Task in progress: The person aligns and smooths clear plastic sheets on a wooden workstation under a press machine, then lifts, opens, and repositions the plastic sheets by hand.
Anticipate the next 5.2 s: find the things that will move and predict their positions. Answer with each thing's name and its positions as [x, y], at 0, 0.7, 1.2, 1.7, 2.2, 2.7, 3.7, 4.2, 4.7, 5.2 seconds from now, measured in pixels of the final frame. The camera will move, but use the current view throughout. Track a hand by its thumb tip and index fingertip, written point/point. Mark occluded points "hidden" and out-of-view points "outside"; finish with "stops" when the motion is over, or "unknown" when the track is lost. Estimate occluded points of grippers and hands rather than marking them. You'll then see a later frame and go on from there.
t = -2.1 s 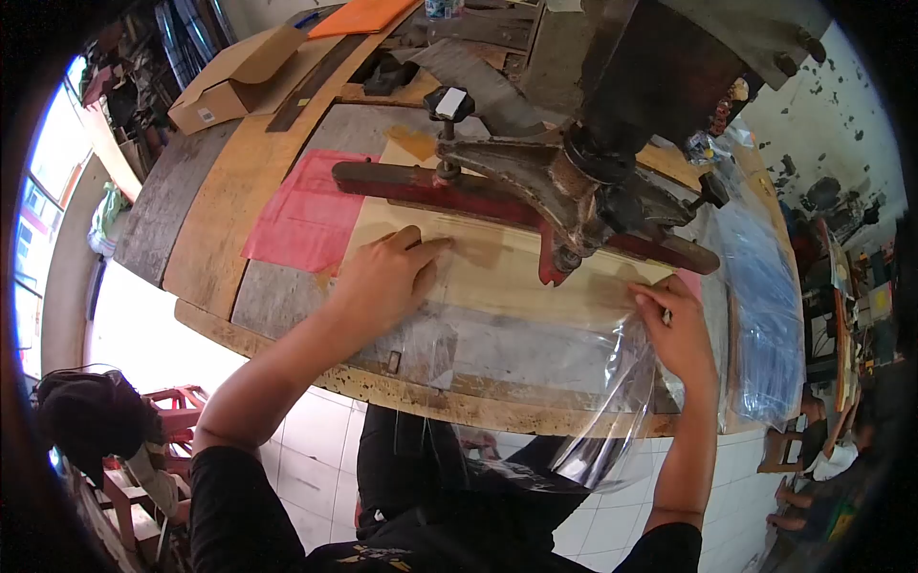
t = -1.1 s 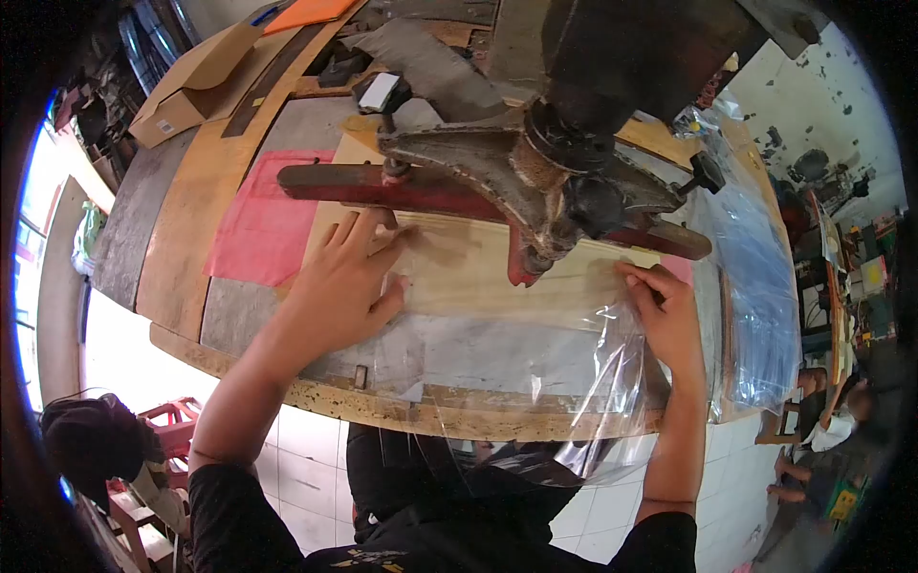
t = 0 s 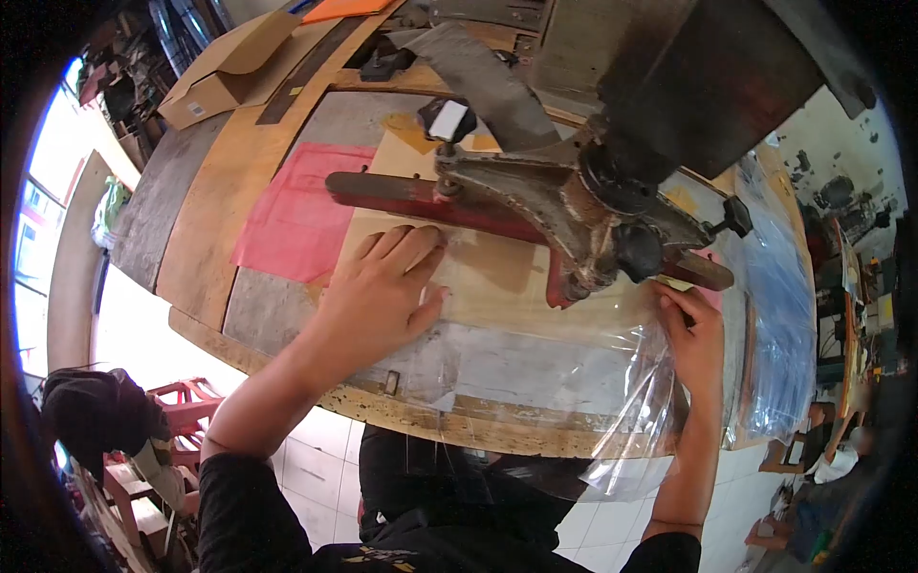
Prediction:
left hand: [437, 293]/[439, 250] [423, 286]/[438, 245] [412, 284]/[446, 242] [412, 292]/[447, 248] [411, 292]/[444, 246] [413, 292]/[449, 245] [359, 360]/[365, 319] [341, 401]/[330, 355] stops
right hand: [666, 301]/[660, 284] [666, 301]/[658, 285] [668, 302]/[661, 286] [666, 302]/[659, 286] [667, 303]/[661, 285] [667, 303]/[661, 286] outside unknown

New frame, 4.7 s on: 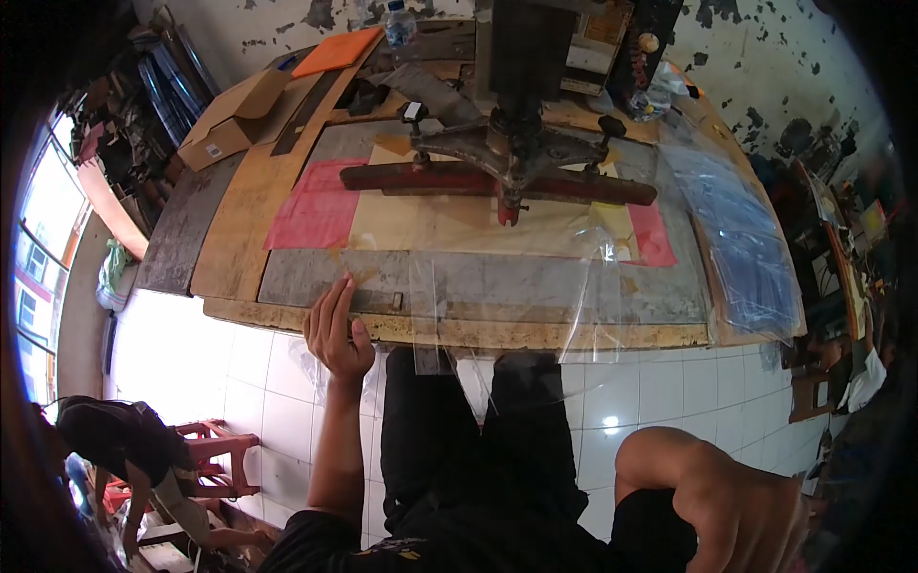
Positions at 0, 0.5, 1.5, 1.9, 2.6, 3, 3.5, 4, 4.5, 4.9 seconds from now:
clear plastic sheet: [516, 301] [516, 301] [524, 299] [526, 311] [542, 349] [544, 348] [549, 367] [573, 326] [593, 350] [583, 417]
left hand: [355, 314]/[348, 280] [355, 316]/[349, 283] [354, 318]/[350, 287] [354, 320]/[352, 291] [385, 303]/[413, 314] [333, 337]/[380, 360] [394, 327]/[396, 300] [544, 481]/[535, 429] [493, 431]/[483, 447] [427, 432]/[455, 383]

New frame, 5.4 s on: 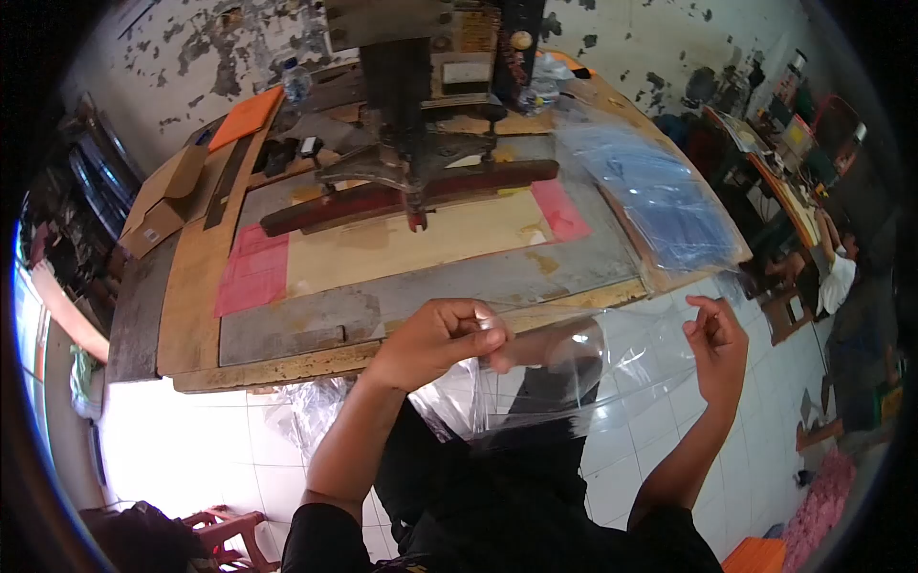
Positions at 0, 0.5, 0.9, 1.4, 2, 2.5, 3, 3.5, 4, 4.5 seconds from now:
clear plastic sheet: [574, 375] [490, 392] [510, 384] [500, 423] [493, 420] [498, 415] [514, 417] [505, 415] [494, 405] [493, 397]
left hand: [496, 337]/[509, 330] [483, 349]/[496, 337] [499, 359]/[508, 358] [527, 395]/[533, 378] [487, 373]/[471, 331] [432, 371]/[411, 365] [439, 379]/[427, 366] [395, 369]/[377, 354] [384, 337]/[386, 308] [373, 325]/[372, 299]
right hand: [681, 323]/[688, 304] [575, 384]/[575, 373] [575, 414]/[582, 359] [534, 403]/[542, 357] [524, 358]/[528, 338] [548, 319]/[543, 309] [564, 308]/[555, 302] [598, 280]/[591, 287] [589, 274]/[580, 279] [582, 273]/[576, 278]

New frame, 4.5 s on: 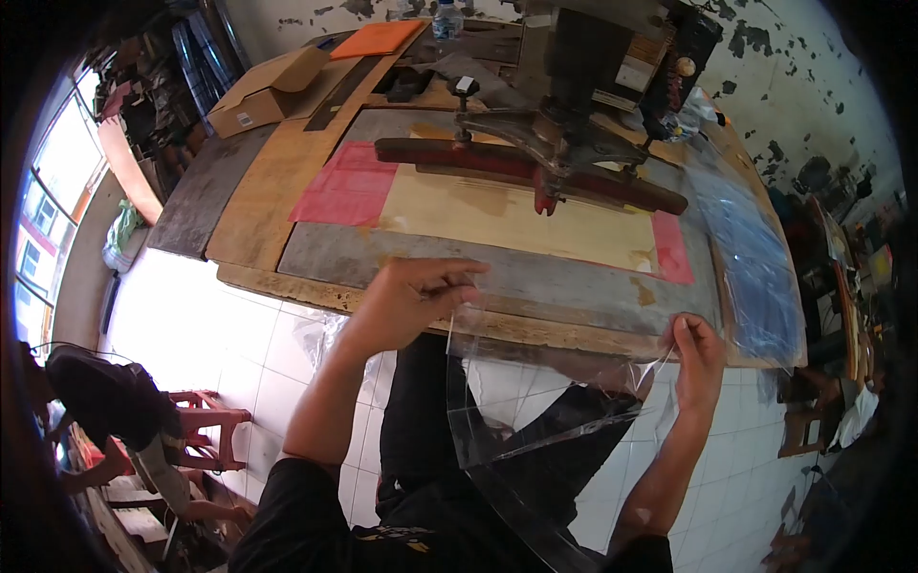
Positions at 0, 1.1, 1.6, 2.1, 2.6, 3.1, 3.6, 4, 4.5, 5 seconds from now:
clear plastic sheet: [556, 408] [558, 308] [565, 302] [557, 297] [560, 291] [559, 290] [557, 292] [561, 287] [565, 282] [556, 279]
left hand: [471, 294]/[479, 266] [441, 225]/[453, 212] [464, 256]/[459, 215] [474, 254]/[471, 208] [485, 244]/[479, 200] [484, 241]/[477, 199] [485, 241]/[478, 195] [485, 239]/[478, 195] [474, 241]/[472, 203] [452, 245]/[450, 215]
right hand: [680, 321]/[670, 322] [612, 241]/[618, 237] [617, 256]/[614, 244] [633, 258]/[618, 233] [634, 242]/[623, 215] [639, 247]/[623, 224] [632, 244]/[623, 227] [639, 242]/[624, 220] [677, 251]/[675, 243] [629, 287]/[640, 261]

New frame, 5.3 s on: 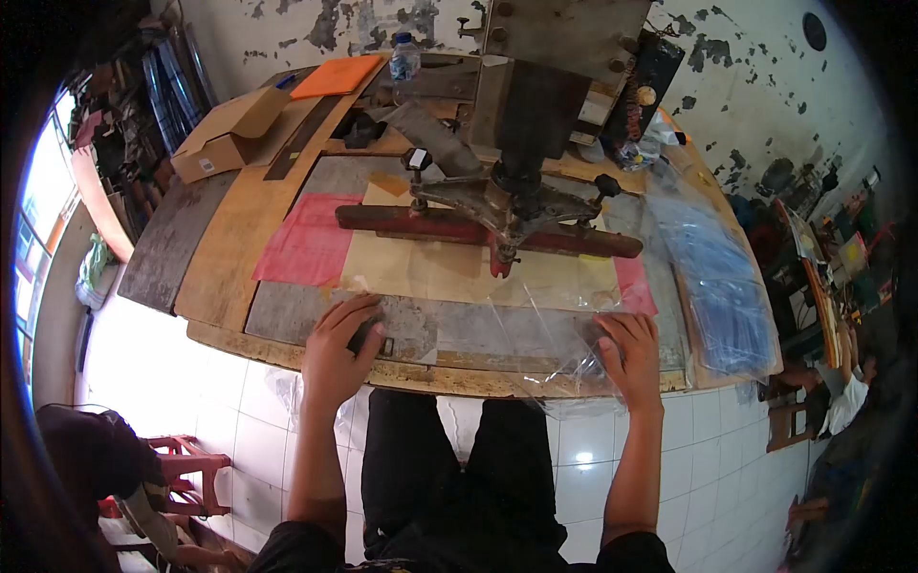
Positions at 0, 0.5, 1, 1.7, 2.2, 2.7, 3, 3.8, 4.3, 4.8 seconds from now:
clear plastic sheet: [509, 324] [509, 324] [509, 324] [509, 324] [509, 324] [509, 324] [520, 321] [547, 344] [549, 410] [560, 435]
left hand: [378, 329]/[376, 310] [372, 325]/[373, 313] [372, 324]/[373, 312] [371, 326]/[372, 311] [372, 325]/[372, 312] [368, 325]/[371, 313] [370, 327]/[370, 313] [374, 332]/[369, 310] [490, 415]/[503, 394] [530, 420]/[570, 403]
right hand: [596, 341]/[601, 320] [598, 339]/[599, 324] [599, 339]/[599, 325] [600, 337]/[598, 324] [599, 338]/[599, 325] [598, 339]/[599, 325] [611, 339]/[614, 314] [647, 365]/[652, 351] [663, 427]/[667, 398] [635, 442]/[649, 411]

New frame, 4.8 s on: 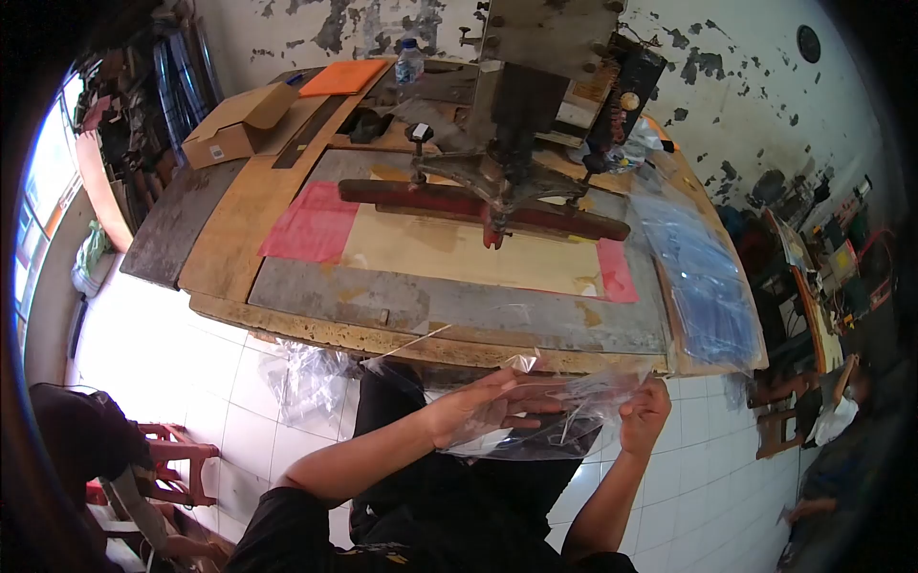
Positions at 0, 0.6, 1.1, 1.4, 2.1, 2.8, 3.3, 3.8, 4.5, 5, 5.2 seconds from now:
clear plastic sheet: [545, 404] [483, 427] [456, 398] [479, 390] [458, 403] [490, 435] [494, 428] [501, 421] [502, 397] [506, 406] [495, 389]
left hand: [516, 376]/[555, 369] [460, 404]/[472, 315] [428, 385]/[431, 385] [442, 392]/[437, 386] [457, 377]/[448, 365] [491, 378]/[488, 366] [475, 381]/[460, 363] [483, 377]/[472, 365] [415, 363]/[422, 347] [401, 356]/[405, 352] [404, 320]/[404, 311]
right hand: [619, 411]/[632, 385] [545, 418]/[564, 371] [540, 431]/[525, 409] [545, 448]/[525, 421] [504, 457]/[524, 398] [502, 393]/[508, 354] [523, 361]/[526, 343] [540, 347]/[542, 341] [601, 327]/[596, 326] [601, 307]/[595, 309] [611, 309]/[607, 309]

